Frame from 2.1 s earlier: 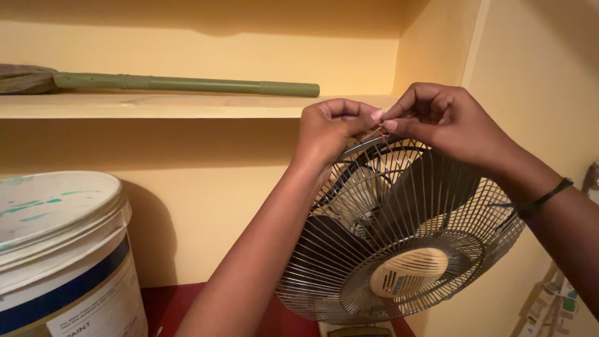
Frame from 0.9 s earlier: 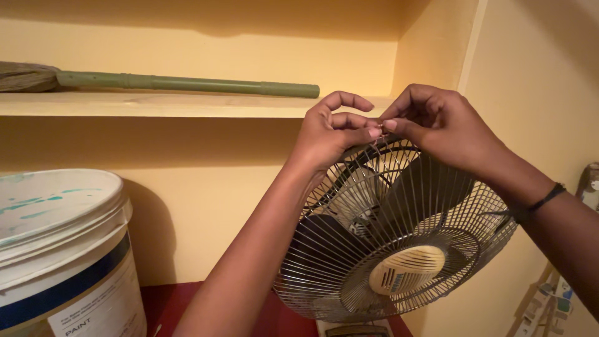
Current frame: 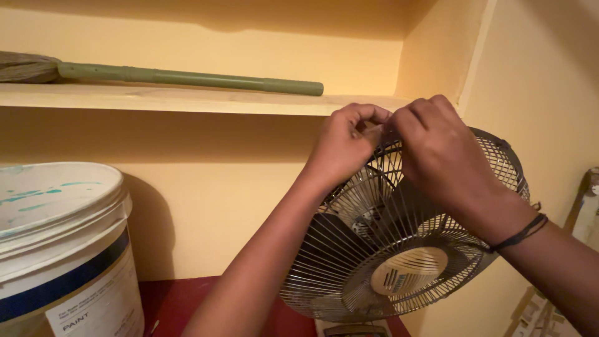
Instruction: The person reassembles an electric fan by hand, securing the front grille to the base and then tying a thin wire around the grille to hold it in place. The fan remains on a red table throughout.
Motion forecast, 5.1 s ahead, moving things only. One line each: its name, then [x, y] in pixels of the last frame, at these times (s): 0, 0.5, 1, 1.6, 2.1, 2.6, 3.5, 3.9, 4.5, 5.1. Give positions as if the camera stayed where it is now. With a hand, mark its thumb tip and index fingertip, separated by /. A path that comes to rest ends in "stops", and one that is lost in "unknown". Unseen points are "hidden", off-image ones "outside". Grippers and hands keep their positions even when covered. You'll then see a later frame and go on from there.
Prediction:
thin pink wire: [386, 134] [385, 133] [385, 128] [385, 130] [379, 128] [386, 136] [393, 137] [392, 137] [389, 139] [396, 140]
left hand: [381, 130]/[389, 122] [382, 133]/[385, 124] [377, 133]/[375, 123] [382, 129]/[377, 129] [359, 117]/[356, 135] [374, 149]/[369, 154] [381, 156]/[382, 163] [389, 163]/[383, 166] [381, 154]/[378, 162] [380, 150]/[380, 153]
right hand: [412, 140]/[400, 126] [411, 137]/[404, 128] [398, 124]/[397, 119] [395, 122]/[394, 120] [395, 124]/[395, 121] [398, 119]/[396, 119] [400, 118]/[397, 118] [394, 120]/[397, 120] [395, 121]/[399, 119] [401, 121]/[403, 121]

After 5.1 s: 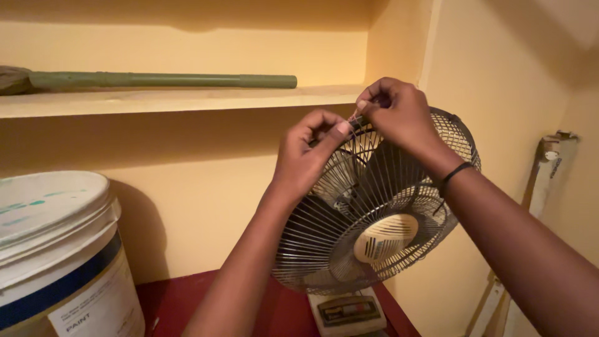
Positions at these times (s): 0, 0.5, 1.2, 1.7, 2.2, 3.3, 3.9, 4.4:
thin pink wire: [354, 118] [341, 129] stops
left hand: [344, 129]/[344, 132] [321, 141]/[315, 133] [286, 177]/[258, 156] outside/[316, 324] outside outside outside outside
right hand: [362, 104]/[364, 104] [436, 117]/[437, 100] [464, 181]/[496, 154] [399, 318]/[413, 298] outside/[395, 320] outside/[390, 327] outside outside

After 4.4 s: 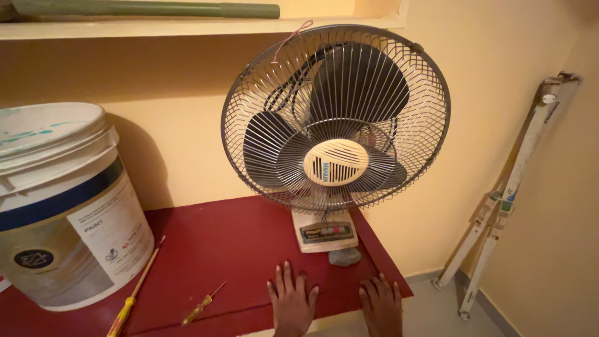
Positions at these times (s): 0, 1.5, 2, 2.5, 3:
left hand: [316, 287]/[301, 272] [347, 287]/[349, 267] [347, 310]/[346, 274] [269, 238]/[286, 222] [271, 236]/[291, 228]
right hand: [362, 290]/[365, 280] [355, 282]/[343, 255] [386, 273]/[349, 240] [387, 246]/[366, 224] [360, 255]/[368, 242]

